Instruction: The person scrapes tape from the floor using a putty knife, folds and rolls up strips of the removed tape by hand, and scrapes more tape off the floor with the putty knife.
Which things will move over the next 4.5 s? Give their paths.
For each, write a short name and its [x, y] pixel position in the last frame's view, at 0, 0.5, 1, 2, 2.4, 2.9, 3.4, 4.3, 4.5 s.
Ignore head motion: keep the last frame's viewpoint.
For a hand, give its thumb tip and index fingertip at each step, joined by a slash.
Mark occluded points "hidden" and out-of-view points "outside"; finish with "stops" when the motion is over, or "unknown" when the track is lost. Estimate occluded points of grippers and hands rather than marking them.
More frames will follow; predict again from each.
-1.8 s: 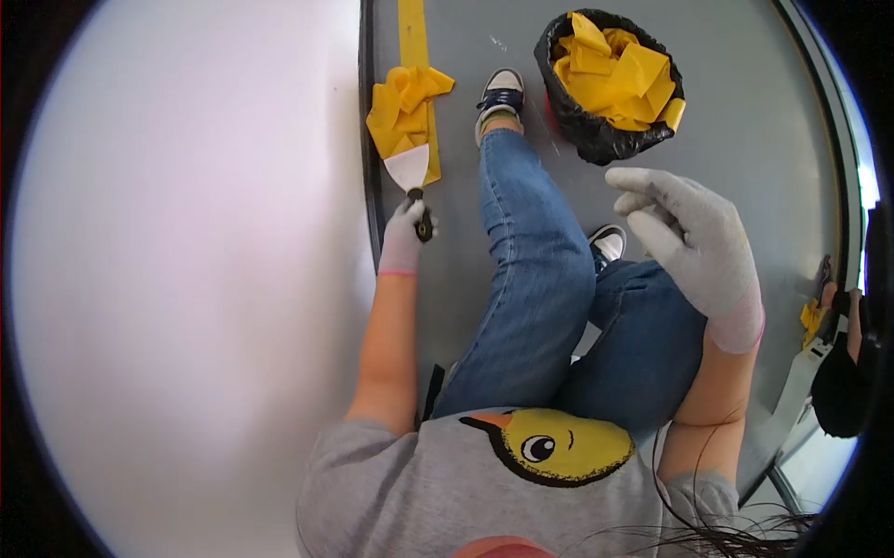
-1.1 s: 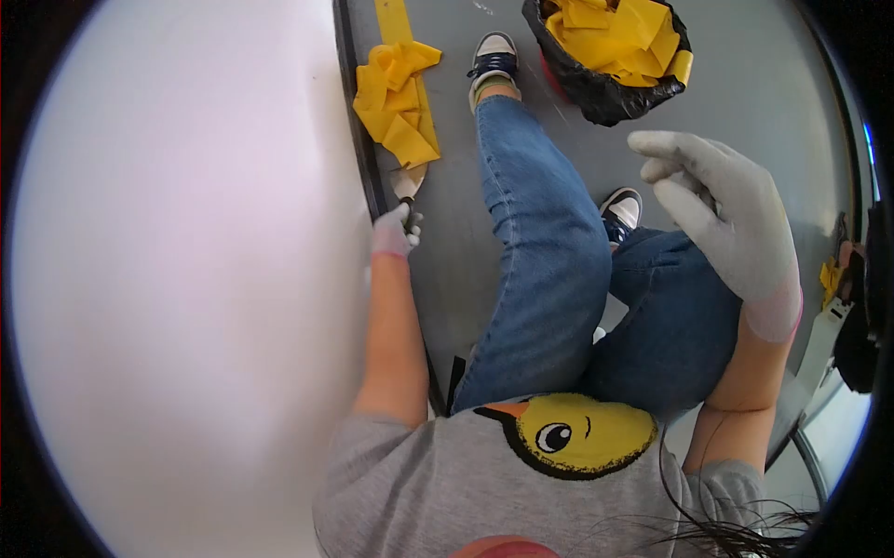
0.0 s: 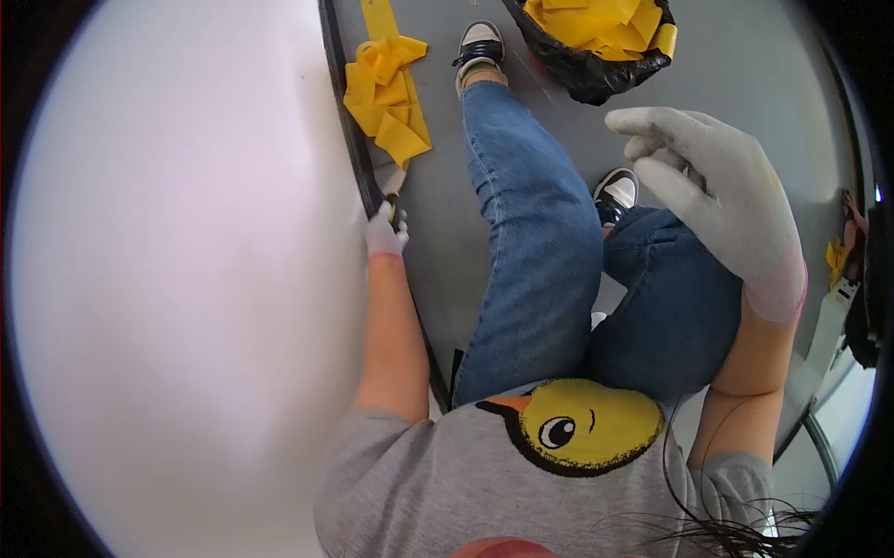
putty knife with black and yellow handle: [393, 194] [435, 285] [411, 235] [427, 260] [399, 195] [449, 294] [380, 167] [438, 192] [428, 152]
left hand: [386, 206]/[392, 209] [430, 305]/[430, 299] [408, 251]/[414, 250] [439, 288]/[434, 285] [409, 231]/[408, 231] [451, 327]/[457, 327] [367, 186]/[375, 187] [444, 225]/[453, 234] [419, 161]/[429, 165]
right hand: [659, 167]/[625, 122] [635, 166]/[615, 126] [610, 150]/[591, 119] [629, 176]/[611, 140] [631, 169]/[614, 132] [656, 182]/[639, 137] [651, 191]/[634, 150] [667, 200]/[643, 152] [666, 192]/[636, 144]

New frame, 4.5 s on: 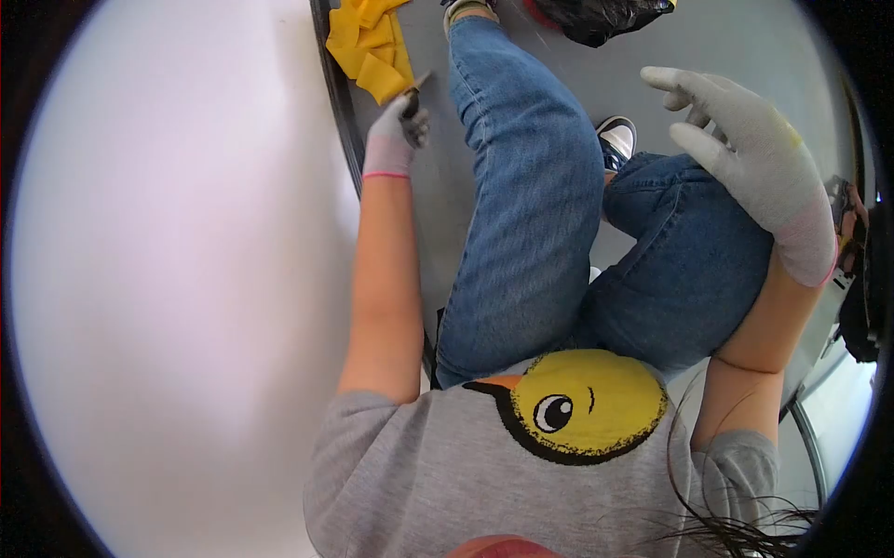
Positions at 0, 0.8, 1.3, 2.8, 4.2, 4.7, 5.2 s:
putty knife with black and yellow handle: [415, 92] [430, 211] [367, 88] [373, 135] [435, 231] [400, 110] [457, 195]
left hand: [405, 101]/[416, 107] [436, 247]/[440, 254] [350, 103]/[359, 115] [377, 174]/[388, 179] [430, 257]/[442, 267] [382, 133]/[402, 137] [455, 221]/[462, 225]
right hand: [693, 127]/[658, 70] [677, 157]/[661, 106] [667, 151]/[648, 102] [684, 145]/[659, 92] [681, 139]/[665, 92] [688, 141]/[672, 93] [693, 156]/[681, 111]

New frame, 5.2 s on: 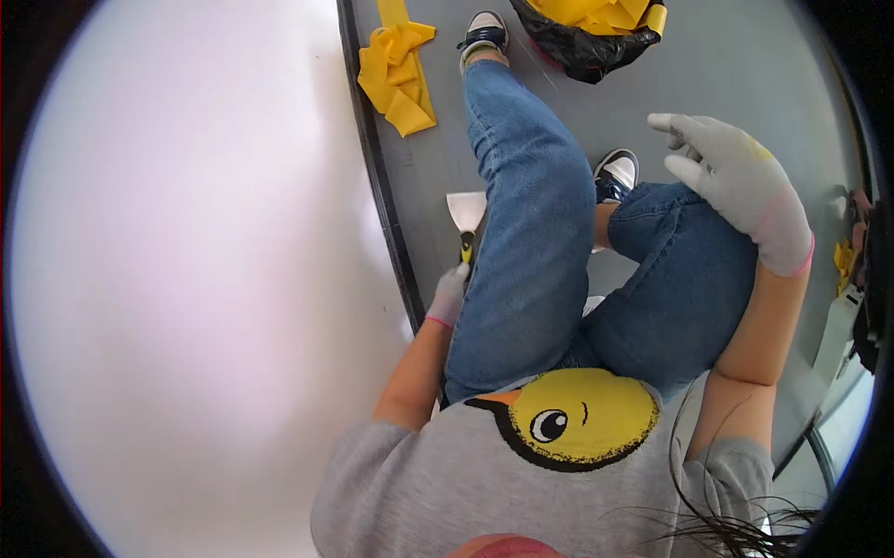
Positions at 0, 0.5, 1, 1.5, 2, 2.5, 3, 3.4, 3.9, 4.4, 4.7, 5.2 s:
putty knife with black and yellow handle: [467, 230] [433, 122] [392, 147] [421, 192] [346, 31] outside [438, 14] [430, 104] [415, 46] [400, 108] [477, 86] [515, 93]
long peeled strip of yellow tape: [395, 74] [395, 74] [395, 74] [395, 74] [395, 74] [395, 74] [395, 74] [395, 74] [361, 67] [376, 107] [357, 76] outside
left hand: [463, 256]/[471, 260] [443, 125]/[457, 128] [403, 184]/[415, 193] [413, 226]/[422, 229] [331, 56]/[349, 63] outside [486, 46]/[488, 55] [221, 28]/[243, 25] [350, 86]/[331, 82] [368, 101]/[346, 98] [325, 66]/[324, 70] outside
right hand: [678, 157]/[664, 118] [683, 159]/[671, 113] [682, 155]/[668, 113] [676, 145]/[660, 107] [612, 92]/[600, 69] outside [449, 40]/[453, 44] [446, 111]/[449, 107] [422, 64]/[429, 48] [420, 114]/[411, 97] [485, 108]/[491, 95] [435, 41]/[450, 53]

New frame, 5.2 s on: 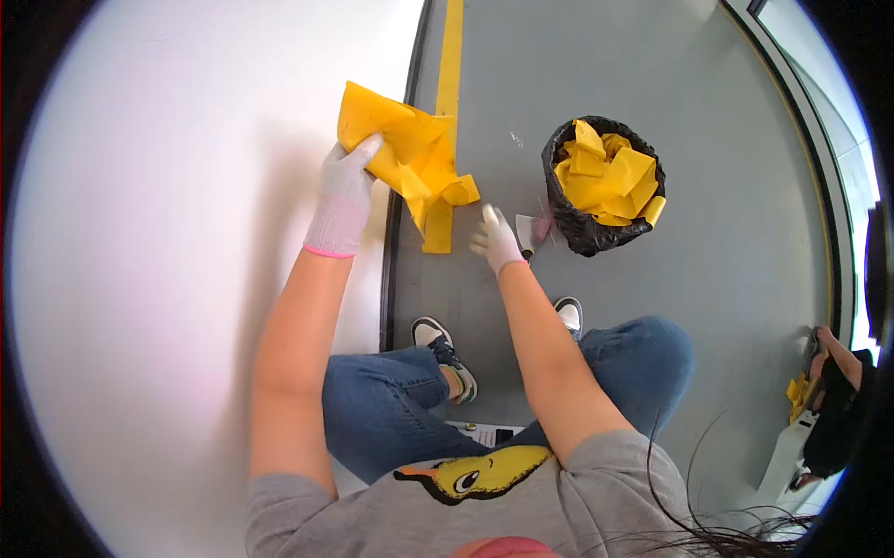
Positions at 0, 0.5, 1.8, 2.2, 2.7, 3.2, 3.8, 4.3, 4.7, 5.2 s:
long peeled strip of yellow tape: [408, 151] [413, 155] [401, 220] [453, 183] [447, 170] [390, 211] [420, 202] [432, 181] [425, 221] [444, 202]
left hand: [374, 138]/[376, 122] [398, 226]/[397, 192] [370, 220]/[382, 187] [454, 258]/[467, 231] [437, 232]/[447, 221] [346, 193]/[363, 180] [397, 227]/[401, 185] [411, 232]/[435, 199] [407, 218]/[420, 200] [430, 238]/[440, 221]
right hand: [486, 208]/[493, 212] [460, 86]/[442, 91] [449, 212]/[426, 183] [453, 108]/[432, 92] [519, 106]/[514, 115] [421, 238]/[418, 216] [413, 209]/[402, 190] [423, 167]/[412, 149] [454, 137]/[459, 128] [447, 156]/[442, 143]

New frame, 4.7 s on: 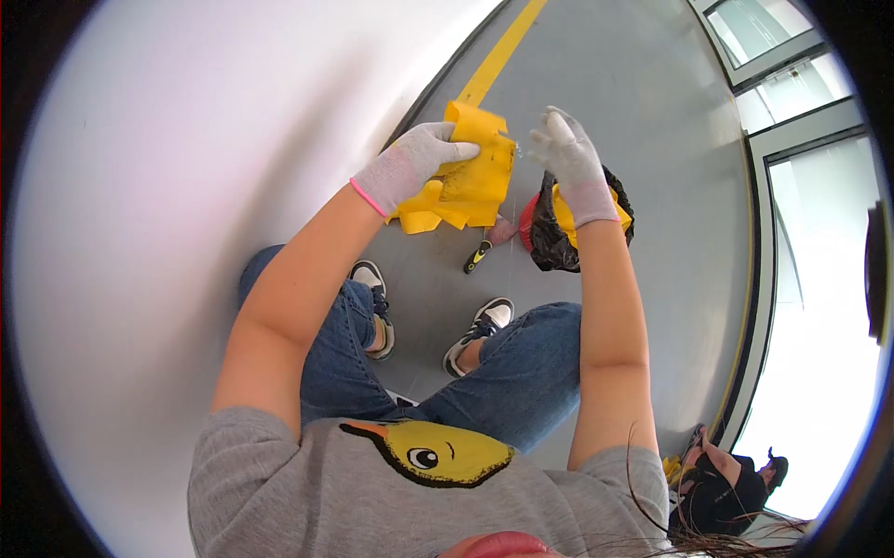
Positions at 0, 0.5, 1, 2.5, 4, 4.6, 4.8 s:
long peeled strip of yellow tape: [472, 165] [491, 159] [466, 149] [477, 147] [475, 142] [480, 151] [478, 158]
left hand: [477, 151]/[484, 145] [487, 177]/[489, 170] [449, 111]/[469, 121] [448, 116]/[473, 96] [469, 119]/[475, 101] [456, 124]/[488, 115] [457, 131]/[483, 107]
right hand: [550, 116]/[543, 112] [530, 126]/[520, 115] [504, 155]/[487, 143] [499, 136]/[493, 122] [495, 134]/[489, 123] [510, 146]/[490, 126] [520, 141]/[491, 121]

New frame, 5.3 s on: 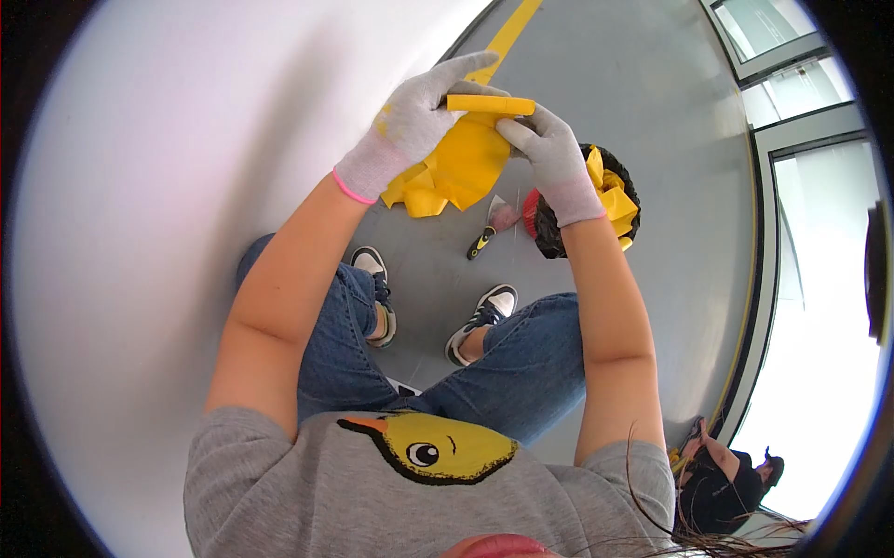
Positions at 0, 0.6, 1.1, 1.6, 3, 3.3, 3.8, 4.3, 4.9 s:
long peeled strip of yellow tape: [478, 133] [497, 140] [489, 126] [491, 138] [481, 137] [477, 129] [479, 131] [484, 144] [493, 137]
left hand: [470, 112]/[491, 58] [480, 113]/[495, 112] [480, 101]/[487, 78] [482, 108]/[491, 107] [473, 101]/[489, 97] [480, 113]/[486, 84] [475, 116]/[485, 82] [477, 108]/[484, 97] [482, 104]/[493, 100]
right hand: [503, 121]/[498, 105] [536, 115]/[519, 99] [512, 115]/[504, 101] [517, 123]/[498, 107] [528, 124]/[505, 100] [515, 119]/[506, 98] [523, 119]/[511, 93] [524, 124]/[500, 108] [538, 120]/[512, 98]

